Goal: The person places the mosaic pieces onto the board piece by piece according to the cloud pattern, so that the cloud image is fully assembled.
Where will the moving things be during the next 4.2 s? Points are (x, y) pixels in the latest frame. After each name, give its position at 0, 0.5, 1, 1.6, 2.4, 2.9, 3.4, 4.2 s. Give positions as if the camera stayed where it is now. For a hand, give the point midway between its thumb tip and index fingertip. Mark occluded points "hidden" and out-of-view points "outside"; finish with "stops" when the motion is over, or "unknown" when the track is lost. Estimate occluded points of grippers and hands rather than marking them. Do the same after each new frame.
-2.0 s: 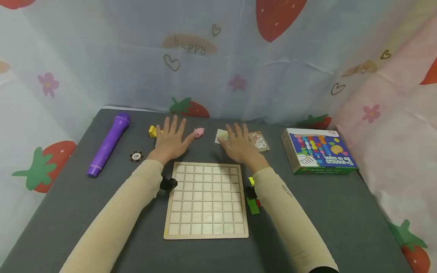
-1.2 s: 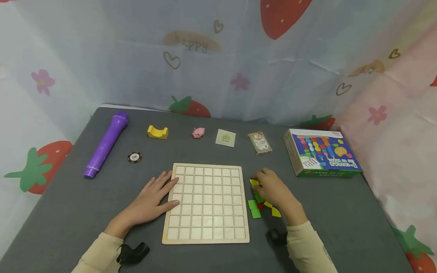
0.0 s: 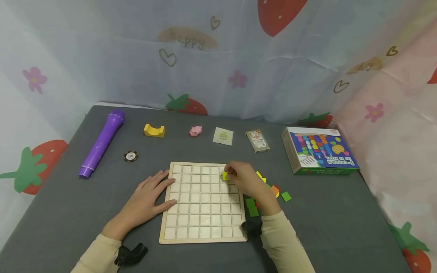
yellow quarter-circle tile: (225, 176) (214, 178) stops
orange square tile: (274, 190) (274, 190) (274, 190) (274, 190) (275, 190) (275, 190) (274, 189) (245, 178)
right hand: (223, 172) (212, 174) (211, 177) (211, 178) (244, 173) (267, 187) (266, 187) (240, 179)

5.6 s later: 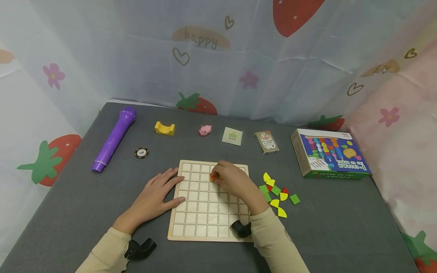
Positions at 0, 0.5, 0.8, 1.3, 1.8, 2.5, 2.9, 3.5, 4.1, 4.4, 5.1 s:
yellow quarter-circle tile: (266, 177) (266, 177) (266, 177) (266, 177) (264, 177) (261, 176) (242, 172) (210, 176) (204, 177) stops
right hand: (211, 177) (212, 177) (226, 170) (260, 171) (258, 175) (254, 173) (238, 171) (208, 174) (202, 176) (203, 176) (212, 170)

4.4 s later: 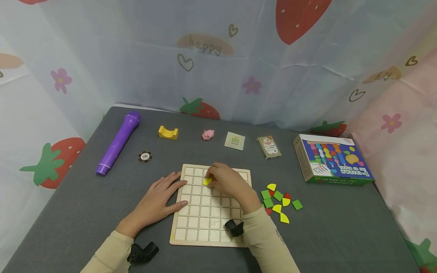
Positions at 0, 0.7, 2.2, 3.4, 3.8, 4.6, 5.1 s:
yellow quarter-circle tile: (271, 187) (271, 187) (271, 183) (237, 190) stops
right hand: (206, 180) (215, 174) (262, 180) (232, 189) (232, 190) (230, 189) (254, 187)

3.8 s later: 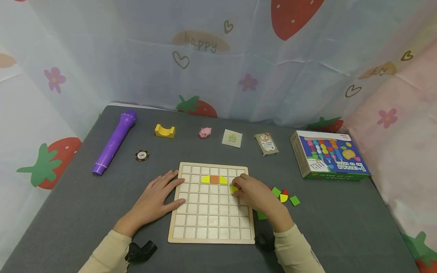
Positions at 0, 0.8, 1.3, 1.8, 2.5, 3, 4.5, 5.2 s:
yellow quarter-circle tile: (283, 198) (283, 198) (283, 198) (283, 198) (283, 197) (255, 193) (233, 198) (233, 199)
right hand: (229, 188) (228, 187) (252, 184) (276, 195) (275, 195) (249, 191) (232, 192) (267, 189)

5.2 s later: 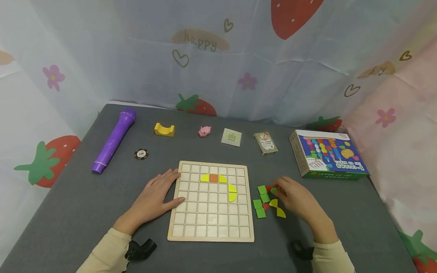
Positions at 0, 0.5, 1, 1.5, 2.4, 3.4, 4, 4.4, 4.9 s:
green square tile: (274, 190) (274, 190) (274, 189) (275, 186) (228, 187) (223, 188) stops
right hand: (266, 188) (270, 188) (269, 186) (267, 185) (226, 185) (222, 188) (241, 183) (278, 188) (281, 194)

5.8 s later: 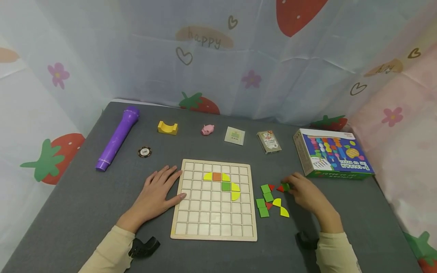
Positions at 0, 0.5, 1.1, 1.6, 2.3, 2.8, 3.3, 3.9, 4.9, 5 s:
green square tile: (286, 187) (279, 192) (255, 182) (221, 185) (216, 186) stops
red triangle tile: (281, 189) (271, 186) (271, 186) (271, 186) (271, 186) (271, 186) hidden hidden hidden hidden
right hand: (278, 184) (272, 190) (250, 182) (220, 184) (215, 186) (216, 185) (248, 180) (261, 194) (260, 192) (259, 191)

